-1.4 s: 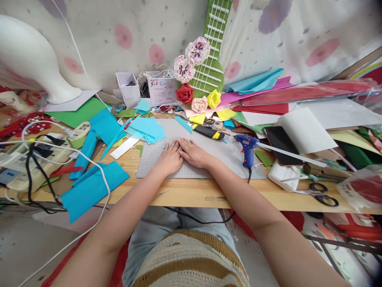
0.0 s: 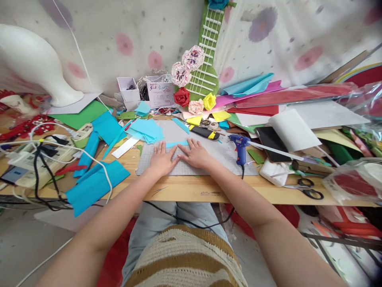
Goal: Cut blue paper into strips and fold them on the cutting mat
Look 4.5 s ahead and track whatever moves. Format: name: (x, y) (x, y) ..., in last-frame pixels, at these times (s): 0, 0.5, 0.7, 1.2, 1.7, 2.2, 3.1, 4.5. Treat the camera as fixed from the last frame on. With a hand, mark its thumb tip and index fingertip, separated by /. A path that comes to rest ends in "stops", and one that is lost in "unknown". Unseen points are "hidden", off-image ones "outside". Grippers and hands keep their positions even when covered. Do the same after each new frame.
narrow folded light blue paper strip: (177, 144) (180, 143) (180, 143) (178, 144) (178, 144) (179, 143) (175, 139) (179, 128)
left hand: (179, 157)/(175, 146) (178, 156)/(178, 143) (178, 156)/(179, 143) (174, 160)/(168, 144) (164, 151)/(160, 132) (169, 148)/(168, 137) (165, 139)/(164, 135) (163, 138)/(164, 137)
right hand: (178, 156)/(179, 144) (177, 155)/(182, 140) (173, 154)/(175, 141) (187, 157)/(188, 143) (197, 150)/(196, 134) (198, 148)/(194, 138) (189, 143)/(185, 142) (178, 145)/(179, 135)

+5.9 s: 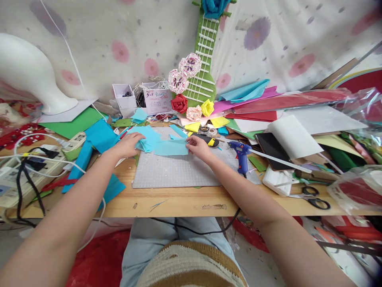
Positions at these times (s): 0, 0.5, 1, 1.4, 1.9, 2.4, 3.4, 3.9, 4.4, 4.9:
stack of light blue paper pieces: (145, 138) (143, 121) (151, 138) (151, 141) (145, 142) (147, 137) stops
light blue paper rectangle: hidden hidden hidden hidden (153, 134) (178, 148) (183, 155) (186, 154) (179, 154) (180, 154)
left hand: (138, 149)/(147, 140) (135, 127)/(137, 125) (148, 148)/(155, 141) (142, 150)/(146, 137) (154, 158)/(163, 150) (149, 152)/(152, 154) (175, 155)/(175, 152) (183, 160)/(186, 152) (190, 170)/(191, 157) (190, 170)/(190, 156)
right hand: (187, 146)/(186, 143) (185, 149)/(185, 145) (156, 147)/(160, 145) (165, 145)/(165, 145) (164, 139)/(165, 140) (195, 160)/(193, 161) (195, 153)/(195, 156) (194, 152)/(195, 147) stops

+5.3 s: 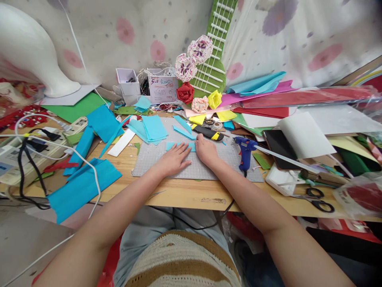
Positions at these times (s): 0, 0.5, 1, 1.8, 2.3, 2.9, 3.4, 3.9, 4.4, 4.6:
left hand: (191, 162)/(191, 148) (193, 164)/(193, 150) (191, 162)/(193, 150) (183, 163)/(182, 148) (176, 161)/(175, 149) (190, 165)/(191, 151) (187, 166)/(188, 151) (174, 149)/(174, 139) (172, 152)/(172, 150) (172, 155)/(172, 152)
right hand: (197, 141)/(198, 140) (201, 141)/(202, 139) (185, 162)/(186, 144) (192, 165)/(192, 147) (192, 166)/(192, 147) (189, 167)/(189, 147) (195, 157)/(195, 150) (188, 148)/(186, 142) (188, 146)/(183, 144) (188, 146)/(181, 144)

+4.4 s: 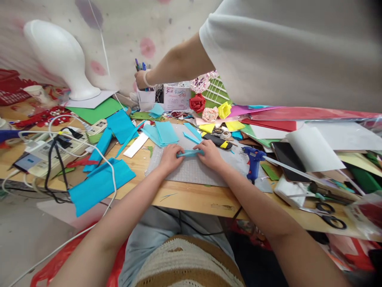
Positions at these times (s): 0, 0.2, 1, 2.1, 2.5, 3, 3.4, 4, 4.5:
light blue paper rectangle: (189, 153) (189, 154) (190, 157) (198, 137) (193, 146) stops
left hand: (183, 156)/(183, 154) (183, 159)/(184, 157) (185, 156)/(186, 146) (197, 136)/(196, 138) (188, 146)/(184, 134) (185, 158)/(189, 151) (182, 160)/(186, 156) stops
right hand: (198, 152)/(194, 150) (198, 152)/(192, 149) (197, 155)/(191, 160) (204, 137)/(198, 140) (201, 155)/(196, 155) (194, 161)/(193, 160) (192, 158)/(193, 158) stops

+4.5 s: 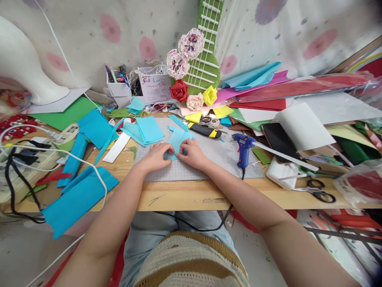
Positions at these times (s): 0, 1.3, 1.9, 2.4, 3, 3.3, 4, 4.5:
light blue paper rectangle: (178, 143) (178, 144) (182, 143) (172, 139) stops
left hand: (168, 159)/(173, 155) (173, 149)/(172, 144) (174, 141)/(173, 128) (166, 141)/(159, 132) (178, 153)/(176, 154) (177, 149)/(174, 151) (177, 147)/(173, 149) (177, 148)/(177, 146)
right hand: (177, 155)/(181, 156) (187, 147)/(188, 140) (196, 147)/(192, 142) (192, 151)/(182, 146) (192, 153)/(181, 145) (189, 152)/(181, 146) (182, 151)/(180, 147) (182, 151)/(180, 146)

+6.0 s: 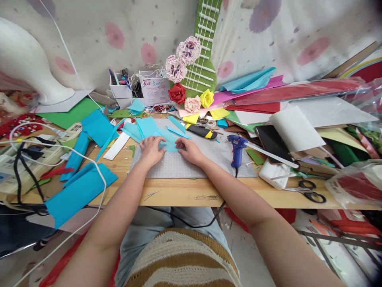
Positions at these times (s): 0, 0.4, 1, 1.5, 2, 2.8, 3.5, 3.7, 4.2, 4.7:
light blue paper rectangle: (168, 140) (164, 139) (169, 142) (166, 141) (171, 142) (171, 141) (174, 146) stops
left hand: (162, 148)/(164, 142) (147, 136)/(147, 130) (158, 136)/(155, 130) (152, 133)/(148, 129) (153, 131)/(152, 131) (172, 134)/(169, 132) (168, 155)/(171, 149) stops
right hand: (181, 151)/(175, 145) (187, 150)/(178, 143) (188, 153)/(178, 142) (184, 143)/(187, 135) (187, 141)/(186, 133) (180, 151)/(172, 141) (180, 153)/(174, 156) (176, 157)/(173, 157) (172, 152)/(177, 153) (172, 152)/(177, 153)

